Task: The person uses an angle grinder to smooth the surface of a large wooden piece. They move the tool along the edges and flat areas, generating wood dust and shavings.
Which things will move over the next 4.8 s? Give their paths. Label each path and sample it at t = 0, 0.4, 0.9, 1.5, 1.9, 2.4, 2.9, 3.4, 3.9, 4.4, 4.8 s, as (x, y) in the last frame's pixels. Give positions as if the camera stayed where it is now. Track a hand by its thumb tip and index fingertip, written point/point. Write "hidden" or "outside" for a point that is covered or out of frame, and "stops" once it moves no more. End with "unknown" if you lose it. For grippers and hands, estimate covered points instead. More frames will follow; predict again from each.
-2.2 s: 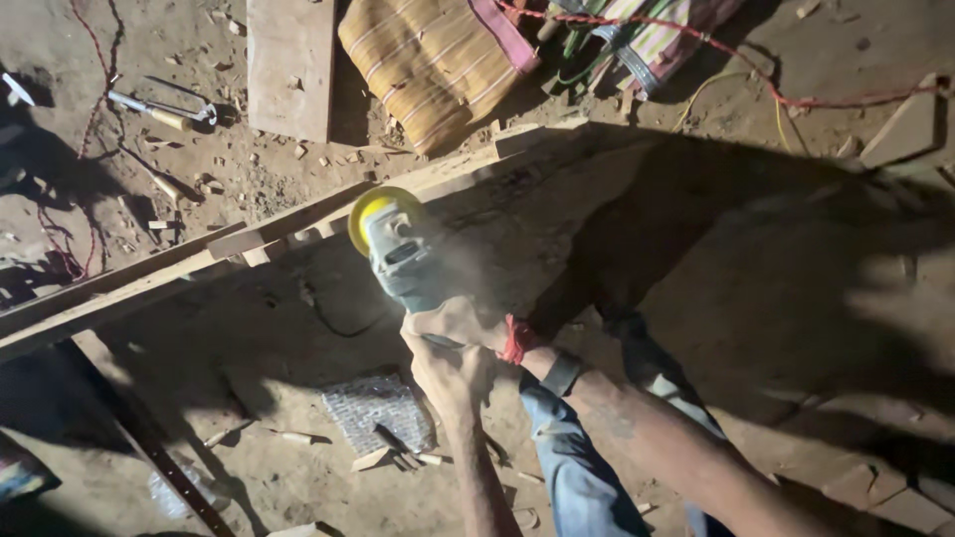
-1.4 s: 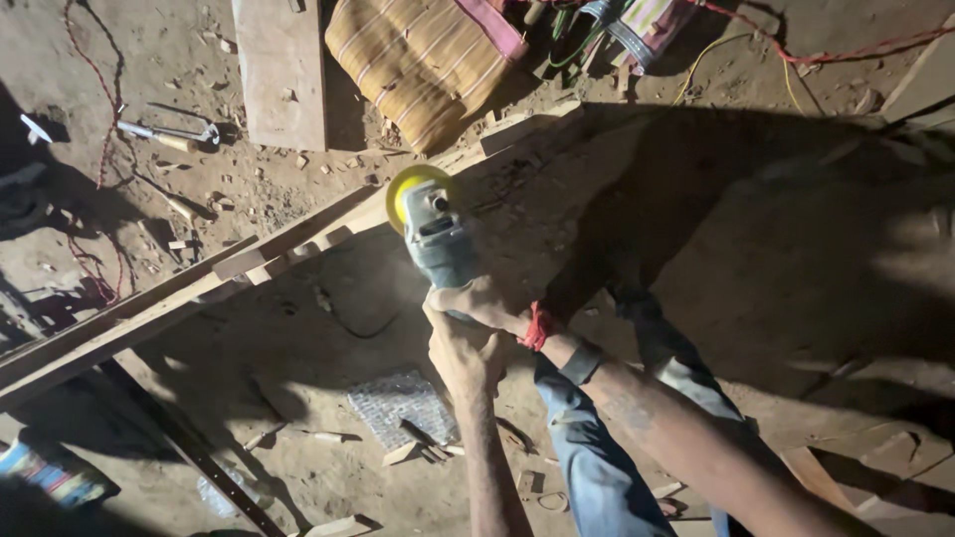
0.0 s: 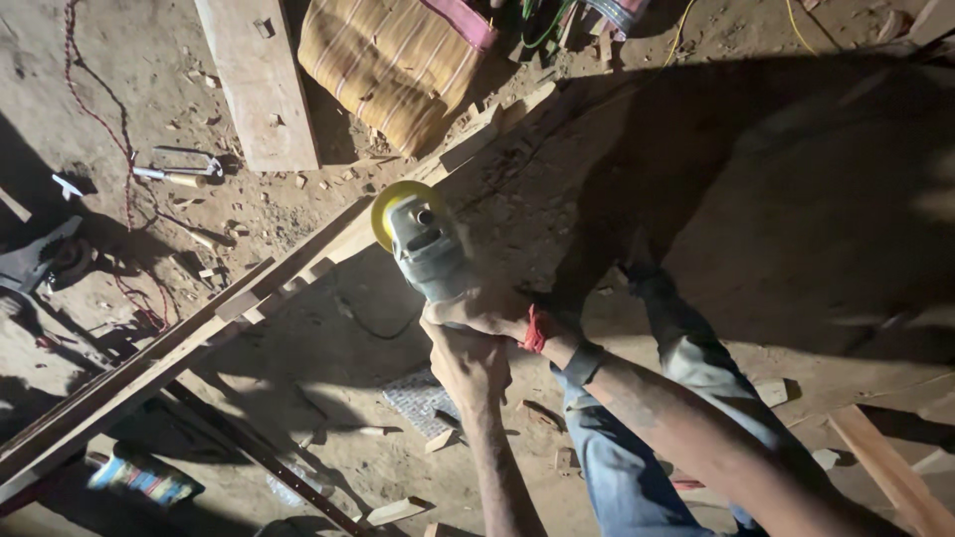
angle grinder with yellow disc: (428, 260) (441, 246) (455, 246) (511, 204) (508, 203) (546, 171) (562, 157) (606, 114) (594, 81) (522, 136) (508, 129)
left hand: (497, 321)/(441, 307) (507, 312)/(447, 293) (529, 313)/(468, 291) (535, 271)/(496, 248) (549, 269)/(491, 240) (581, 236)/(527, 213) (605, 223)/(541, 201) (658, 201)/(583, 167) (647, 162)/(562, 120) (598, 179)/(500, 155) (584, 183)/(489, 154)
right hand: (477, 313)/(472, 296) (490, 311)/(484, 294) (520, 299)/(514, 279) (508, 253)/(498, 239) (511, 250)/(503, 222) (551, 220)/(536, 197) (571, 202)/(550, 185) (625, 165)/(596, 147) (614, 110)/(593, 92) (539, 172)/(520, 165) (524, 153)/(511, 152)

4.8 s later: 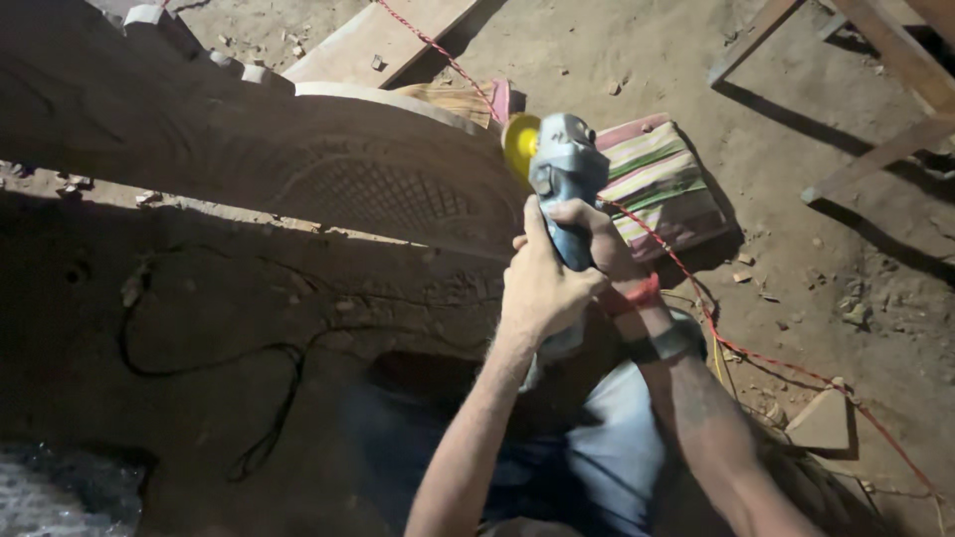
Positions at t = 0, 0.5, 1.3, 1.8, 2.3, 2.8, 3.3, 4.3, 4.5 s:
angle grinder with yellow disc: (566, 179) (574, 192) (566, 192) (573, 199) (577, 194) (578, 194) (561, 177) (544, 169) (574, 198)
left hand: (595, 275)/(526, 194) (600, 281)/(533, 207) (590, 294)/(525, 210) (596, 288)/(531, 212) (600, 287)/(535, 205) (598, 284)/(541, 205) (590, 274)/(523, 193) (568, 268)/(503, 188) (599, 282)/(531, 207)
right hand: (559, 214)/(537, 218) (569, 222)/(544, 228) (555, 226)/(531, 234) (565, 230)/(534, 240) (562, 224)/(533, 235) (559, 223)/(531, 234) (556, 221)/(528, 232) (559, 231)/(529, 239) (560, 219)/(533, 226)

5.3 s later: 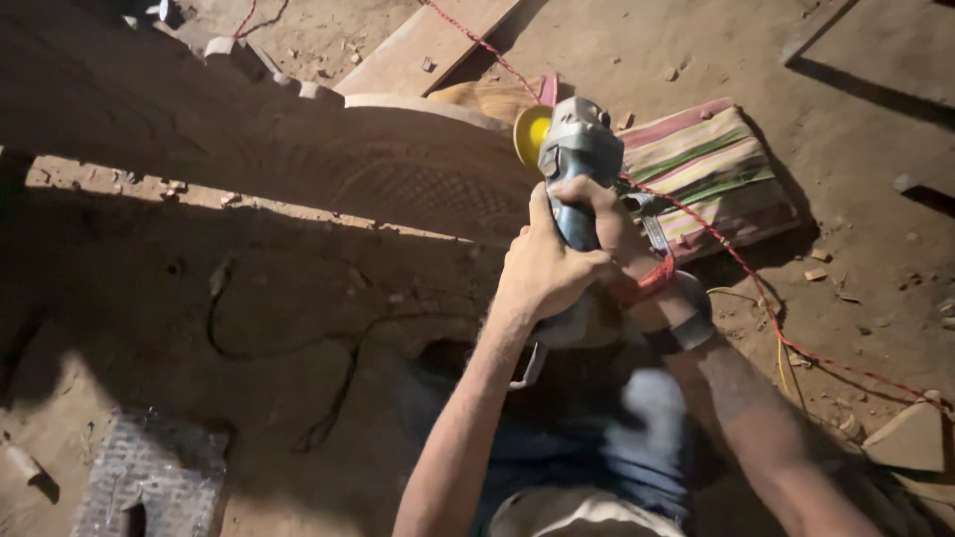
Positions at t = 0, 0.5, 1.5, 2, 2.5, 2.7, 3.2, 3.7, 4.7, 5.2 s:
angle grinder with yellow disc: (577, 157) (600, 170) (610, 184) (612, 188) (625, 194) (613, 190) (616, 196) stops
left hand: (608, 256)/(545, 179) (625, 269)/(563, 193) (629, 279)/(576, 201) (633, 280)/(575, 203) (650, 278)/(589, 211) (627, 287)/(578, 209) (630, 292)/(577, 214) (632, 284)/(580, 211) (641, 285)/(586, 214) (633, 285)/(584, 208)
right hand: (564, 188)/(546, 197) (572, 199)/(556, 213) (592, 209)/(570, 218) (595, 213)/(574, 226) (608, 220)/(580, 232) (596, 218)/(576, 224) (601, 225)/(578, 231) (601, 223)/(570, 235) (607, 222)/(579, 229) (605, 220)/(576, 225)

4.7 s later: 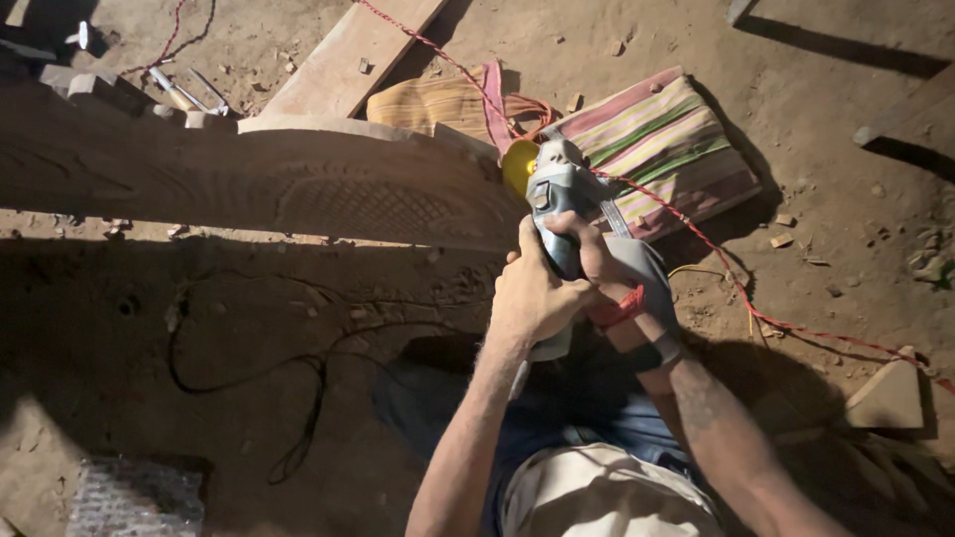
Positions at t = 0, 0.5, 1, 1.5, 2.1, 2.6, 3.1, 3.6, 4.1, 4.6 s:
angle grinder with yellow disc: (560, 192) (557, 188) (548, 182) (541, 177) (547, 175) (550, 172) (559, 185) stops
left hand: (588, 282)/(528, 212) (580, 282)/(524, 207) (573, 280)/(511, 203) (575, 271)/(511, 202) (579, 270)/(516, 199) (583, 263)/(518, 197) (588, 273)/(523, 207) (585, 283)/(526, 217) stops
right hand: (548, 220)/(522, 228) (545, 218)/(518, 225) (534, 212)/(508, 226) (529, 207)/(504, 221) (534, 207)/(513, 218) (545, 205)/(521, 215) (542, 215)/(528, 213) (537, 258)/(544, 234) (556, 221)/(531, 227) (545, 214)/(520, 220)

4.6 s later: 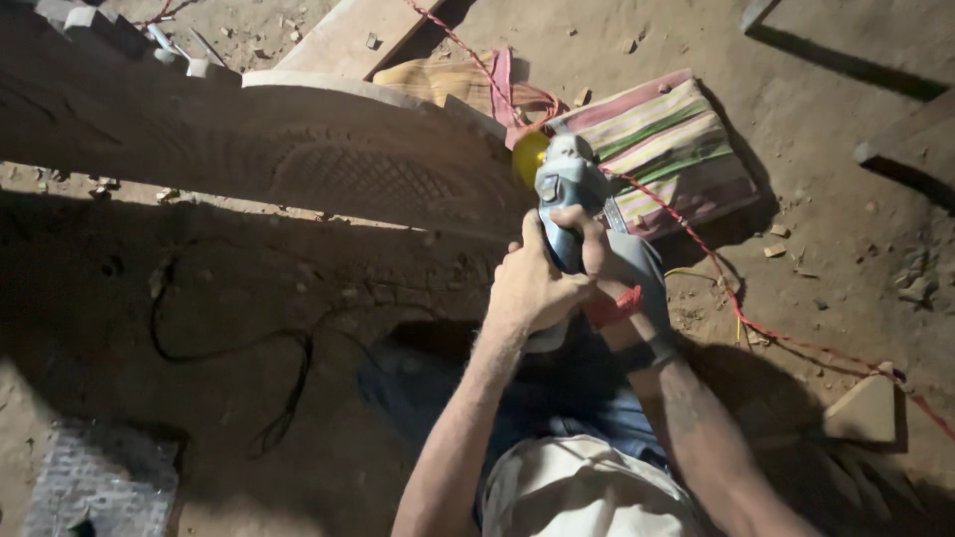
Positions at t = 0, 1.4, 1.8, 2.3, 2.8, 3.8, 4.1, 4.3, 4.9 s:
angle grinder with yellow disc: (567, 186) (534, 153) (559, 173) (549, 158) (555, 165) (550, 166) (561, 174) (561, 176) (574, 186)
left hand: (586, 275)/(536, 210) (558, 253)/(500, 179) (580, 265)/(527, 196) (570, 257)/(514, 184) (576, 260)/(523, 186) (572, 257)/(516, 187) (586, 263)/(529, 197) (585, 262)/(524, 193) (594, 274)/(547, 220)
right hand: (553, 207)/(527, 212) (527, 192)/(503, 201) (541, 199)/(515, 209) (540, 193)/(513, 204) (540, 191)/(513, 202) (540, 195)/(517, 200) (547, 200)/(525, 201) (549, 202)/(528, 203) (551, 211)/(533, 208)

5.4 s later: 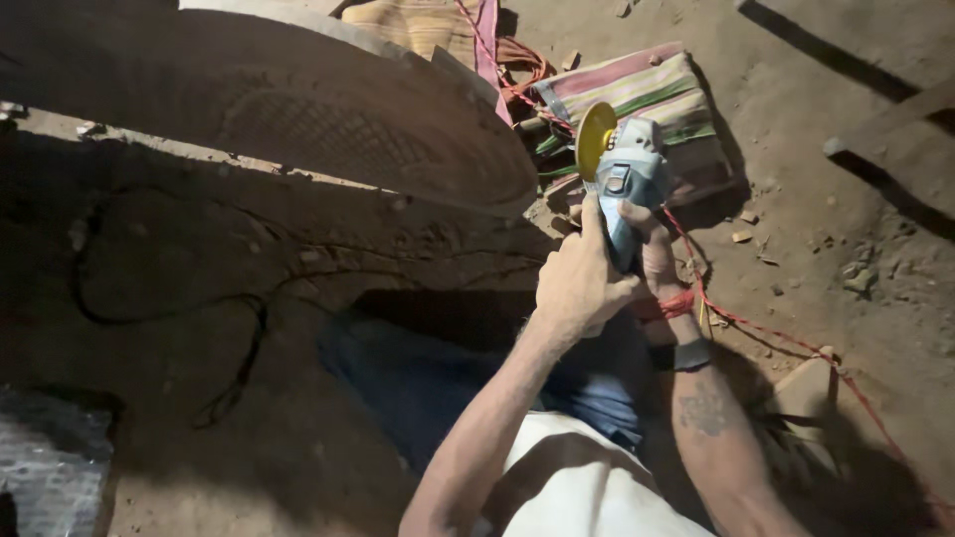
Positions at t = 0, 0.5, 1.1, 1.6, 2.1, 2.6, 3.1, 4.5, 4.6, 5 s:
angle grinder with yellow disc: (627, 178) (571, 163) (561, 174) (565, 184) (552, 176) (557, 184) (559, 192) (544, 170) stops
left hand: (635, 284)/(586, 190) (584, 265)/(530, 179) (574, 270)/(524, 209) (579, 281)/(538, 249) (564, 277)/(515, 210) (568, 283)/(523, 236) (570, 289)/(528, 258) (558, 273)/(507, 207) (558, 271)/(509, 201) (559, 276)/(511, 214)
right hand: (614, 212)/(595, 202) (563, 198)/(548, 194) (548, 208)/(539, 218) (552, 217)/(549, 230) (539, 213)/(534, 227) (541, 216)/(534, 226) (551, 220)/(539, 228) (532, 207)/(516, 210) stops

